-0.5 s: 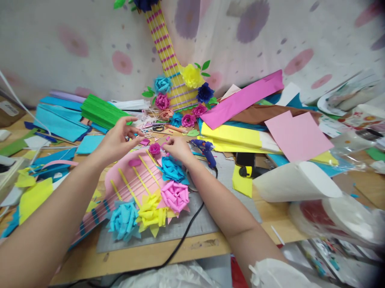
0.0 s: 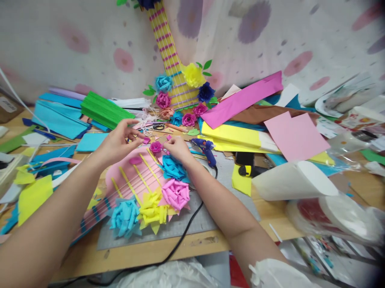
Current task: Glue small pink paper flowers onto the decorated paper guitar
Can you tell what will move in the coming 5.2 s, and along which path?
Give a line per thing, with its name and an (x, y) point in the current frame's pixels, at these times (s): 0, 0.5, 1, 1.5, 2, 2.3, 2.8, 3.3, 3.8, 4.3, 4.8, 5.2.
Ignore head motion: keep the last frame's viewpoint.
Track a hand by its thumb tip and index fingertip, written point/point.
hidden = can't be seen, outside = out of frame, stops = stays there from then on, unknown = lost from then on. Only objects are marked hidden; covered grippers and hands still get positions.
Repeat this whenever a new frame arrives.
left hand: (144, 140)/(140, 123) (146, 142)/(141, 125) (144, 142)/(140, 125) (143, 142)/(138, 126) (142, 142)/(137, 126) (141, 142)/(137, 126) (145, 144)/(141, 128) (154, 147)/(152, 133) (151, 148)/(146, 135) (144, 152)/(149, 137) (142, 148)/(140, 135) (143, 147)/(141, 135)
right hand: (162, 145)/(168, 152) (160, 145)/(166, 152) (160, 145)/(166, 152) (163, 151)/(162, 150) (161, 152)/(161, 151) (159, 152)/(157, 147) (164, 148)/(165, 145) (156, 144)/(160, 141) (167, 150)/(166, 145) (172, 143)/(168, 141) (162, 153)/(162, 143) (159, 154)/(157, 142)

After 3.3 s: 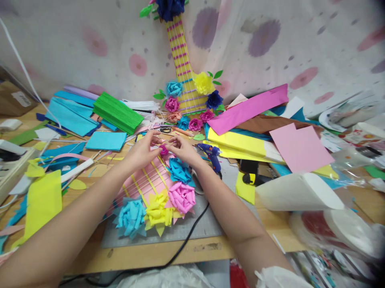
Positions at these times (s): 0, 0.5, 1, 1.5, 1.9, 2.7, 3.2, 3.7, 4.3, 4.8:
left hand: (163, 149)/(162, 135) (160, 150)/(156, 136) (154, 154)/(159, 139) (152, 149)/(151, 136) (153, 148)/(151, 136) (161, 146)/(161, 138) (163, 144)/(162, 138) (164, 144)/(162, 140) (169, 142)/(167, 138) unknown
right hand: (165, 146)/(168, 144) (174, 152)/(174, 147) (180, 146)/(176, 144) (170, 155)/(170, 145) (166, 156)/(165, 144) (163, 145)/(166, 142) (166, 145)/(168, 142) (166, 144)/(168, 142) (166, 144)/(170, 140) (169, 144)/(172, 141)

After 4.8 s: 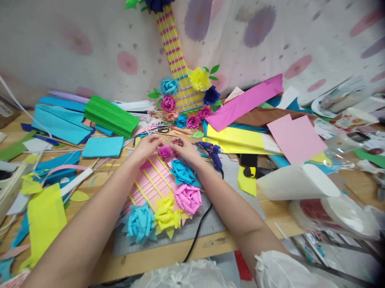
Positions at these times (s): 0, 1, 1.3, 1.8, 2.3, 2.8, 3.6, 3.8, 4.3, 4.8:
right hand: (169, 146)/(171, 143) (178, 144)/(176, 141) (180, 147)/(177, 145) (169, 156)/(165, 156) (172, 152)/(167, 154) (175, 149)/(171, 157) (174, 149)/(169, 156) (171, 151)/(166, 159) (184, 143)/(176, 155) (189, 144)/(180, 155)

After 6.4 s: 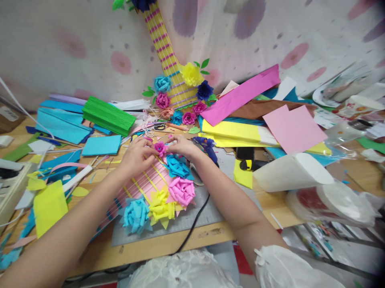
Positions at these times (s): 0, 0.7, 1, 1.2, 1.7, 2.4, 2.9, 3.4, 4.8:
left hand: (154, 154)/(160, 156) (154, 155)/(160, 157) (148, 153)/(155, 156) (148, 153)/(159, 148) (151, 153)/(159, 146) (152, 153)/(159, 143) (148, 151)/(155, 141) (133, 148)/(134, 139) (139, 155)/(137, 164)
right hand: (165, 150)/(166, 145) (162, 146)/(162, 142) (166, 146)/(167, 142) (161, 142)/(164, 140) (163, 141)/(164, 138) (159, 142)/(162, 138) (165, 145)/(164, 139) (182, 149)/(178, 148) (201, 167)/(204, 168)

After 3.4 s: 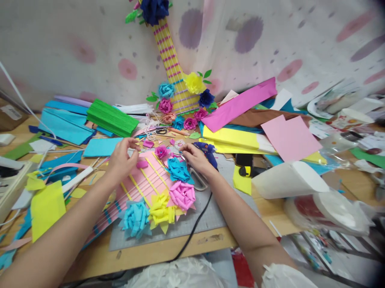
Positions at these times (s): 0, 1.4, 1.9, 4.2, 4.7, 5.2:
blue hot glue gun: (207, 150) (207, 150) (207, 150) (182, 145) stops
small magenta paper petal: (142, 163) (142, 163) (143, 163) (154, 153) stops
left hand: (136, 151)/(138, 142) (141, 158)/(139, 166) (143, 160)/(141, 155) (156, 154)/(152, 155) stops
right hand: (184, 153)/(180, 152) (202, 172)/(205, 173) (211, 168)/(219, 169) (177, 153)/(173, 147) (176, 153)/(172, 150) (174, 155)/(170, 149)

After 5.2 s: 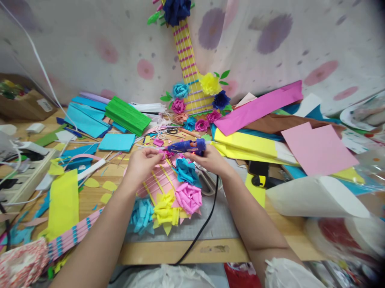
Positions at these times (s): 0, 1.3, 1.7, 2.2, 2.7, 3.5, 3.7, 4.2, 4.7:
blue hot glue gun: (190, 146) (193, 144) (193, 145) (212, 143) (221, 156) (223, 159) stops
small magenta paper petal: (164, 153) (163, 152) (164, 152) (163, 153) (165, 154) (169, 148) (169, 147) (170, 147) hidden
left hand: (167, 154)/(163, 155) (167, 154)/(163, 154) (169, 154)/(163, 155) (167, 154)/(163, 154) (170, 155)/(164, 155) (174, 148)/(169, 150) (172, 146)/(168, 149) (173, 146)/(169, 149) (166, 148)/(164, 145)
right hand: (183, 155)/(179, 148) (186, 153)/(180, 141) (186, 152)/(180, 141) (206, 149)/(206, 151) (214, 161)/(220, 155) (171, 151)/(177, 145) (173, 151)/(179, 146) (174, 148)/(171, 152) (180, 156)/(181, 157)

